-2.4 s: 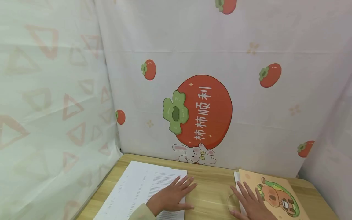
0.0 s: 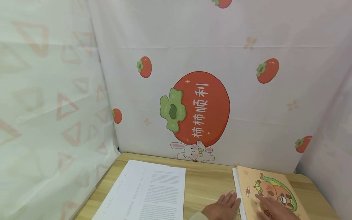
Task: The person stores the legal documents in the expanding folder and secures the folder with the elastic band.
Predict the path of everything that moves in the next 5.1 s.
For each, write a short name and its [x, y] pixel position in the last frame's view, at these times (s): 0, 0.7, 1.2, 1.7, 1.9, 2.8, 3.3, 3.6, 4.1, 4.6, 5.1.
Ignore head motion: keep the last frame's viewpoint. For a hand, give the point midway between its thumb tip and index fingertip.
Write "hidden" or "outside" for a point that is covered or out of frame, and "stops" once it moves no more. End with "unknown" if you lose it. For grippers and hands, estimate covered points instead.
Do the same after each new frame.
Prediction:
right hand: [257, 205] [251, 205] [244, 211] [244, 212] [244, 213] [247, 209] [250, 204] [253, 202] [261, 197] [266, 195] [272, 190]

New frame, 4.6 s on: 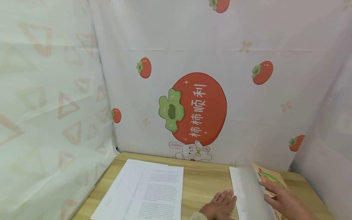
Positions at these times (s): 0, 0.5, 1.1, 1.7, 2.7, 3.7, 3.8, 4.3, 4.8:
right hand: [262, 192] [267, 186] [278, 185] [283, 183] [284, 187] stops

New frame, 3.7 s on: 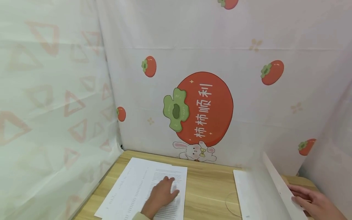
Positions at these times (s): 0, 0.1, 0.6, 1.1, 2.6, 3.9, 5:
left hand: [177, 187] [169, 187] [149, 194] [148, 198] [149, 194] [144, 191] [154, 194]

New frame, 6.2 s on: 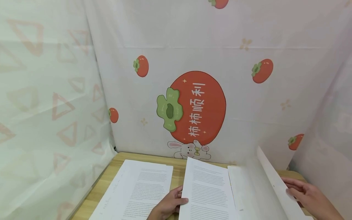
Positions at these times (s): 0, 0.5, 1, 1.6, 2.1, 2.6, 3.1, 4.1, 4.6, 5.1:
white printed document sheet: [208, 193] [215, 194] [218, 194] [218, 193] [218, 192] [220, 192] [220, 193] [224, 193] [227, 193] [228, 192]
left hand: [190, 195] [197, 196] [199, 195] [200, 193] [203, 189] [205, 182] [204, 187] [207, 186] [211, 188] [211, 185]

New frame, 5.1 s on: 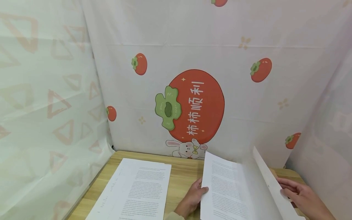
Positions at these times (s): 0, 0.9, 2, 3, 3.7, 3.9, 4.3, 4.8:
white printed document sheet: [226, 191] [227, 190] [232, 192] [235, 194] [240, 194] [242, 194] [243, 194] [245, 194]
left hand: [209, 184] [210, 182] [221, 191] [221, 195] [228, 196] [230, 197] [233, 200] [235, 200]

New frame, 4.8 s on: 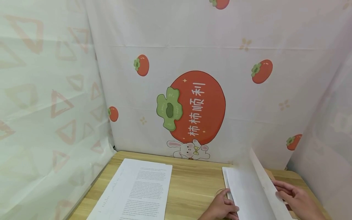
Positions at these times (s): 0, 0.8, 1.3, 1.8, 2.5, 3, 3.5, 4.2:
left hand: [236, 200] [238, 205] [240, 206] [242, 209] [231, 208] [203, 198] [168, 192] [136, 191]

